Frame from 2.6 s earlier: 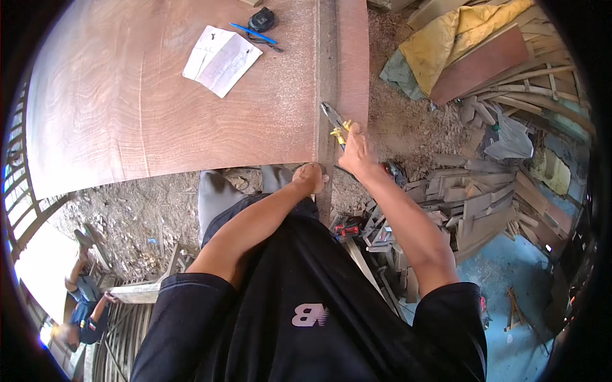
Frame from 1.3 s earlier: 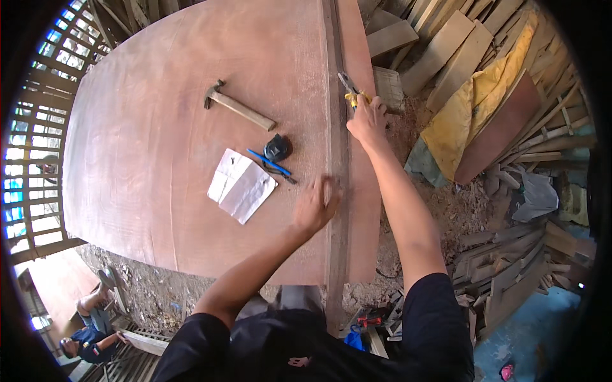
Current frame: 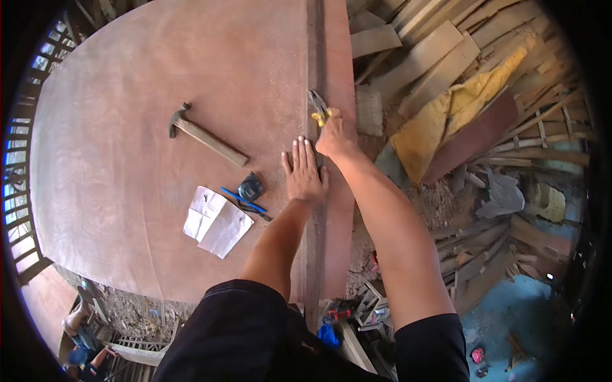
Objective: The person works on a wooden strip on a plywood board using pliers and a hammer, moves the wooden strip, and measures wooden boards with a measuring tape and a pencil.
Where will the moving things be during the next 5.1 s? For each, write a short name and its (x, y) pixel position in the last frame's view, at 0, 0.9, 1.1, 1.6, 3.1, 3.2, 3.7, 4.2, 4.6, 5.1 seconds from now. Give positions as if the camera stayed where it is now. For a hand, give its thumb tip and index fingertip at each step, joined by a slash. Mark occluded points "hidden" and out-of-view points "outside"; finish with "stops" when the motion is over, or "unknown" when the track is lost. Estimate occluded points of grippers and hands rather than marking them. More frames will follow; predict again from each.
yellow-handled pliers: (321, 112) (348, 117) (345, 94) (316, 11) outside (318, 2) (324, 17) (381, 220) (282, 268) (272, 258)
long wooden strip: (317, 134) (317, 134) (317, 134) (317, 134) (317, 134) (317, 134) (317, 134) (317, 134) (317, 134) (308, 185)
left hand: (323, 168)/(304, 141) (322, 170)/(302, 144) (318, 171)/(297, 145) (321, 175)/(301, 148) (322, 176)/(303, 150) (322, 176)/(304, 150) (322, 173)/(303, 145) (322, 174)/(302, 140) (228, 249)/(216, 219) (176, 315)/(164, 301)
right hand: (323, 140)/(335, 118) (355, 141)/(357, 126) (345, 113)/(341, 108) (321, 22)/(330, 16) (317, 13)/(317, 10) (319, 12)/(319, 8) (340, 34)/(347, 20) (367, 247)/(380, 227) (286, 295)/(301, 276) (297, 316)/(321, 308)

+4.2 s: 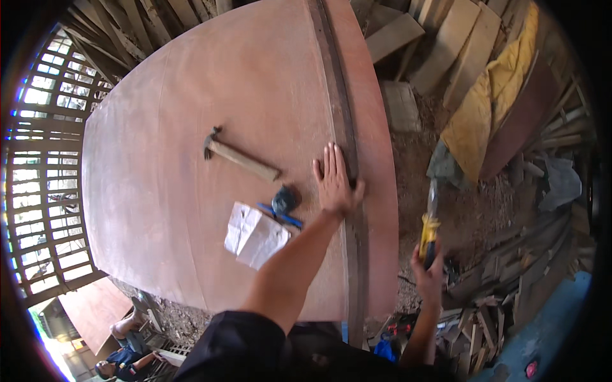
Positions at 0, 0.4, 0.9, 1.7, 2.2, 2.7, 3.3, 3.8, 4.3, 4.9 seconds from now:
yellow-handled pliers: (429, 225) (325, 282) (317, 272) (312, 269) (379, 285) (373, 288) (369, 289) (363, 284) (368, 285) (372, 301)
long wooden strip: (345, 134) (345, 134) (353, 217) (348, 281) stops
left hand: (361, 181)/(334, 147) (260, 262)/(247, 233) (219, 325)/(208, 311) (291, 322)/(289, 305) (282, 330)/(279, 316) (291, 332)/(288, 317) (285, 330)/(282, 315) (330, 316)/(330, 297) (350, 306)/(348, 282) (341, 314)/(342, 289)
right hand: (413, 257)/(427, 234) (328, 310)/(344, 291) (343, 333)/(368, 325) (313, 304)/(327, 296) (365, 313)/(373, 310) (374, 318)/(378, 306) (368, 317)/(378, 303) (363, 311)/(367, 304) (364, 312)/(371, 303) (369, 326)/(377, 314)

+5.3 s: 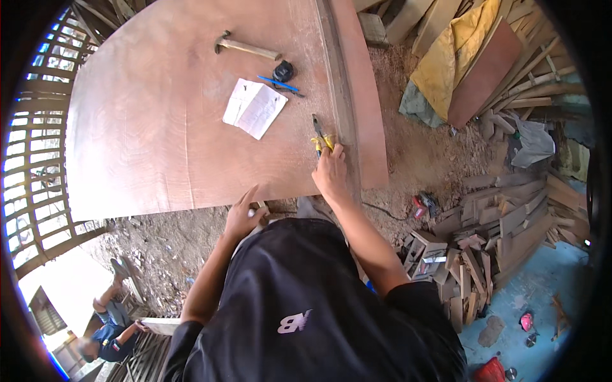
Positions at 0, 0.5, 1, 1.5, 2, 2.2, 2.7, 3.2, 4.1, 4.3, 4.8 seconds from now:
long wooden strip: (340, 86) (337, 75) (368, 98) (366, 96) (362, 89) (358, 91) (357, 109) (360, 115) (257, 108) (211, 124) (184, 166)
left hand: (265, 209)/(256, 186) (233, 216)/(221, 201) (241, 207)/(233, 192) (240, 208)/(233, 196) (244, 207)/(236, 194) (247, 203)/(239, 189) (263, 198)/(259, 182) (275, 198)/(270, 183) (255, 219)/(264, 207) (232, 240)/(258, 229) (228, 262)/(217, 241)
right hand: (321, 165)/(329, 152) (348, 215)/(366, 205) (383, 226)/(382, 219) (391, 227)/(367, 218) (375, 226)/(360, 216) (367, 227)/(358, 216) (356, 226)/(356, 214) (362, 222)/(357, 217) (296, 260)/(298, 256) (239, 228)/(241, 221) (188, 204)/(190, 199)

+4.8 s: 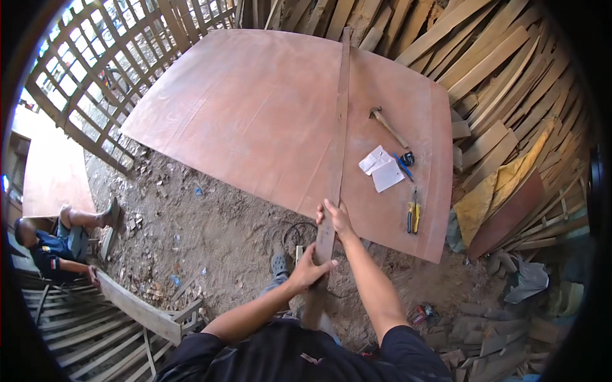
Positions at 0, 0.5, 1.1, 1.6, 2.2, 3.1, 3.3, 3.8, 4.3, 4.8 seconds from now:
claw hammer with wooden handle: (386, 125) (386, 125) (386, 125) (381, 122) (333, 75) (339, 69) (338, 70) (339, 68) (346, 106) (327, 122)
long wooden strip: (336, 172) (286, 184) (282, 158) (287, 163) (292, 171) (292, 176) (293, 177) (293, 176) (289, 180) (283, 186)
left hand: (335, 262)/(322, 244) (260, 279)/(262, 259) (226, 329)/(229, 312) (235, 341)/(224, 336) (230, 340)/(221, 340) (232, 342)/(221, 341) (235, 344)/(224, 343) (232, 338)/(223, 339) (231, 328)/(222, 329) (227, 342)/(214, 334)
right hand: (324, 199)/(323, 198) (256, 214)/(264, 208) (369, 174)/(369, 169) (381, 127)/(386, 123) (341, 81)/(344, 80) (344, 79)/(347, 79) (343, 78)/(346, 77) (345, 78)/(348, 79) (333, 97)/(340, 100) (311, 116)/(318, 113)

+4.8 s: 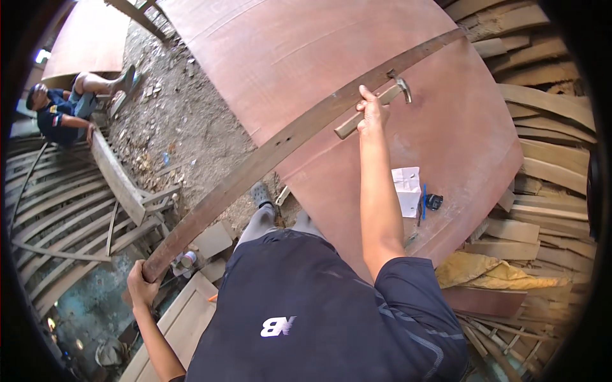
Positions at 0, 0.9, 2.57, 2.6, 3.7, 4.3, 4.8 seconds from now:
claw hammer with wooden handle: (377, 105) (377, 107) (222, 211) (225, 208) (415, 70) (401, 86) (393, 111)
long wooden strip: (285, 142) (240, 186) (248, 185) (251, 181) (307, 156) (309, 154) (293, 155)
left hand: (155, 276)/(147, 266) (205, 251)/(178, 229) (225, 221)/(215, 208) (226, 221)/(216, 208) (231, 246)/(217, 232) (232, 242)/(218, 232) (205, 255)/(192, 248)
right hand: (362, 86)/(374, 87) (369, 81)/(375, 87) (272, 205)/(269, 188) (273, 205)/(270, 189) (416, 87)/(420, 91) (405, 98)/(413, 101) (388, 92)/(396, 99)

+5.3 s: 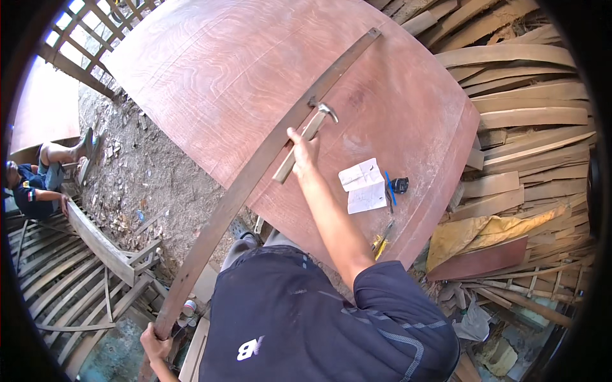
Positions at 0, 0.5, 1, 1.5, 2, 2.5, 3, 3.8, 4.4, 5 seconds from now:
claw hammer with wooden handle: (303, 139) (275, 162) (282, 166) (320, 167) (350, 98) (343, 92) (332, 160) (331, 168) (330, 174) (330, 174)
long wooden strip: (247, 180) (231, 181) (229, 179) (239, 186) (237, 192) (240, 191) (258, 167) (226, 212) (323, 330) outside
left hand: (165, 336)/(155, 332) (134, 345)/(127, 327) (142, 349)/(146, 338) (146, 344)/(137, 330) (148, 347)/(138, 334) (146, 347)/(137, 334) (161, 344)/(163, 337) (181, 317)/(171, 309) (218, 259)/(213, 250) (285, 315)/(288, 305)
right hand: (290, 130)/(304, 126) (256, 157)/(271, 147) (268, 155)/(277, 150) (307, 159)/(316, 159) (348, 110)/(352, 112) (345, 102)/(351, 102) (329, 169)/(341, 159) (291, 116)/(286, 116) outside/(481, 381) outside

